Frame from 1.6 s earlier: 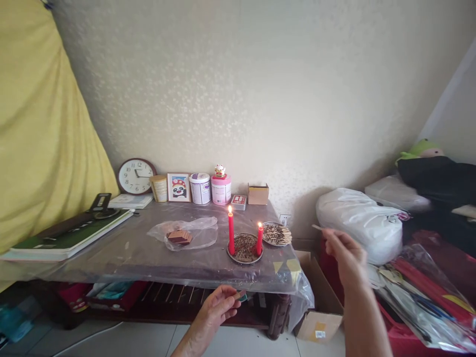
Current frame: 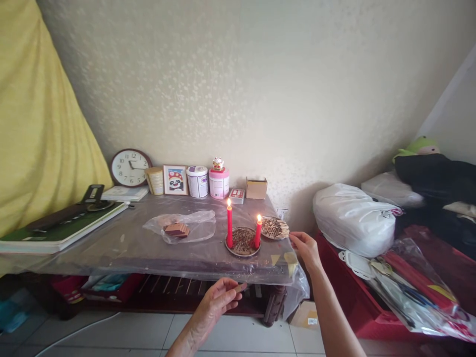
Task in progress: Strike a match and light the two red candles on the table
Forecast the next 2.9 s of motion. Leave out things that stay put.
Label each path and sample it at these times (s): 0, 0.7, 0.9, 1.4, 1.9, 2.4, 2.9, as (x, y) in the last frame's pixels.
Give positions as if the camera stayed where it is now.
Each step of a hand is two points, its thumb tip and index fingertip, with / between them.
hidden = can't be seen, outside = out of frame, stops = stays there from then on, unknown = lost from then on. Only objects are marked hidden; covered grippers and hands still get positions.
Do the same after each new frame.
wooden matchstick: (286, 234) (287, 228) (286, 228) (285, 224) hidden hidden hidden
small matchbox: (241, 288) (241, 288) (241, 287) (240, 287) (241, 293) (238, 296) (238, 297)
left hand: (235, 291)/(236, 288) (235, 290)/(237, 288) (236, 290)/(237, 289) (235, 289)/(237, 287) (235, 296)/(237, 292) (239, 300)/(240, 294) (236, 302)/(238, 293)
right hand: (289, 235)/(289, 236) (291, 229)/(289, 230) (291, 228)/(288, 228) (289, 225)/(287, 226) (277, 251)/(274, 252) (240, 305)/(240, 295) (240, 306)/(239, 296)

